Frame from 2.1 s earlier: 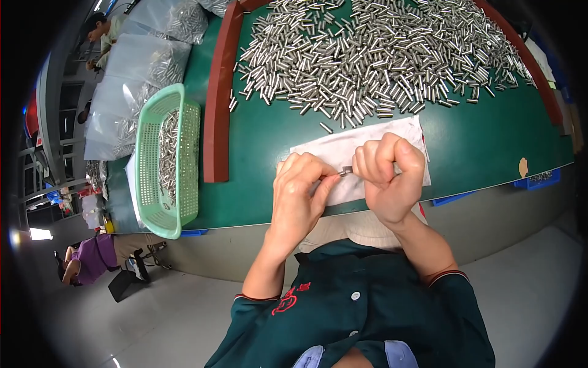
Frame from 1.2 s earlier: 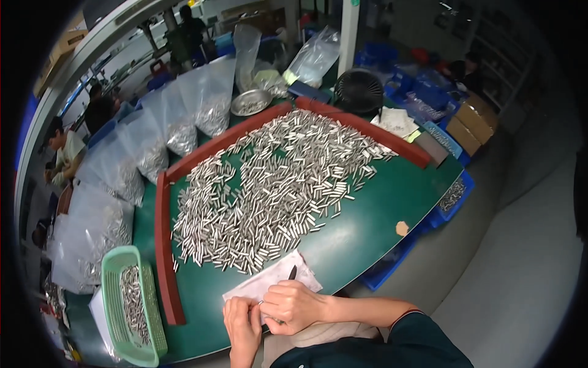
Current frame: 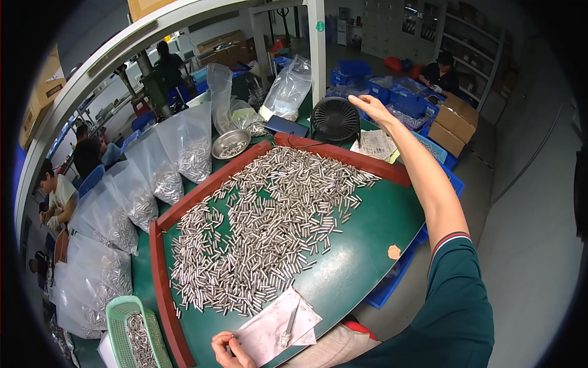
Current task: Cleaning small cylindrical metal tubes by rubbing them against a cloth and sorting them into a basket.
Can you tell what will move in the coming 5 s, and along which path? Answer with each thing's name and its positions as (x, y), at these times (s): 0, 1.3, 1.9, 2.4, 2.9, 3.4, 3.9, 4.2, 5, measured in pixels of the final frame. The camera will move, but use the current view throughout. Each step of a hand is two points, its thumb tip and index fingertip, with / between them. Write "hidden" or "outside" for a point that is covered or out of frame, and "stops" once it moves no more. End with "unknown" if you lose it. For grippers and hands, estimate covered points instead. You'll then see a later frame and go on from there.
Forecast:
metal scraper with wrapped handle: (289, 326) (289, 326) (289, 326) (289, 326) (289, 326) (289, 326) (289, 326) (289, 326) (299, 304)
left hand: (229, 341)/(229, 338) (219, 354)/(214, 349) (222, 349)/(217, 345) (223, 347)/(217, 343) (224, 348)/(219, 344) (224, 349)/(220, 345) (226, 343)/(221, 339) (223, 347)/(219, 341) (212, 332)/(223, 340)
right hand: (349, 97)/(358, 97) (335, 98)/(334, 100) (336, 103)/(333, 100) (336, 103)/(334, 100) (344, 74)/(346, 71) (341, 93)/(335, 92) (450, 182)/(440, 168) (487, 284)/(484, 296) (297, 344)/(280, 340)

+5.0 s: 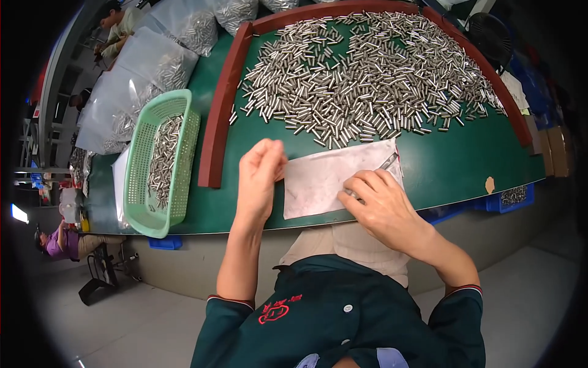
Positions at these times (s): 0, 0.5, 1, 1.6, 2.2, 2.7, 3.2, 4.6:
metal scraper with wrapped handle: (381, 168) (413, 161) (371, 179) (364, 167) (373, 168) (374, 167) hidden (369, 170)
small metal tube: hidden hidden (338, 175) (335, 174) (304, 147) hidden hidden hidden
small metal tube: hidden hidden hidden hidden hidden hidden (304, 135) (336, 174)
left hand: (274, 145)/(282, 162) (315, 142)/(302, 146) (333, 178)/(327, 174) (333, 178)/(329, 173) (296, 146)/(307, 141) (303, 135)/(295, 128) (307, 141)/(300, 137) (330, 179)/(328, 173)
right hand: (360, 211)/(347, 195) (423, 151)/(418, 137) (397, 148)/(391, 171) (398, 128)/(392, 160) (403, 131)/(396, 163) (404, 130)/(397, 162) unknown

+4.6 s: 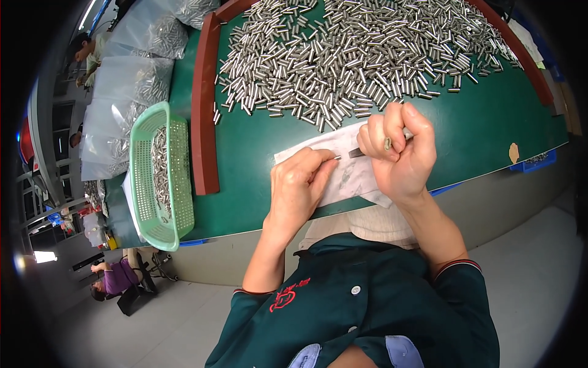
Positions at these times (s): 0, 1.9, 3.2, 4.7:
metal scraper with wrapped handle: (372, 148) (374, 145) (359, 153) (361, 150)
left hand: (329, 164)/(326, 159) (337, 166)/(334, 161) (335, 166)/(329, 166) (281, 114)/(266, 123)
right hand: (406, 105)/(400, 147) (407, 105)/(400, 142) (391, 106)/(386, 148) (387, 105)/(388, 146)

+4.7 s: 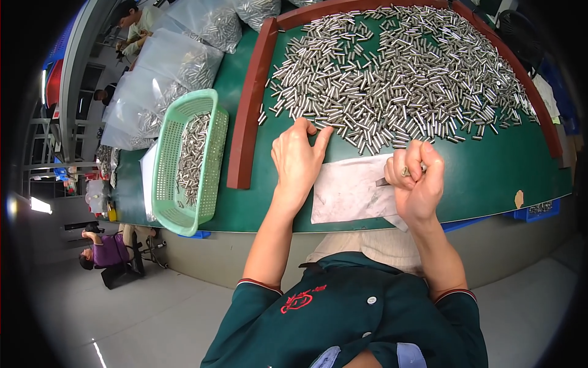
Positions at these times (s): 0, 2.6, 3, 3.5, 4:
small metal tube: hidden (322, 132) (365, 176) stops
left hand: (325, 131)/(308, 137) (322, 138)/(317, 134) (356, 178)/(352, 176) stops

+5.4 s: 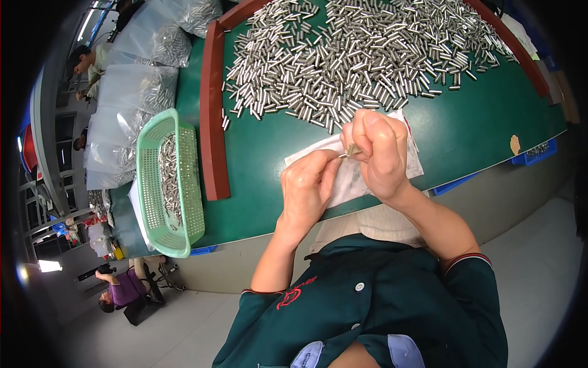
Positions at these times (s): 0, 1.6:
left hand: (332, 163)/(329, 161) (296, 126)/(287, 121)
right hand: (367, 115)/(370, 155) (380, 113)/(382, 151)

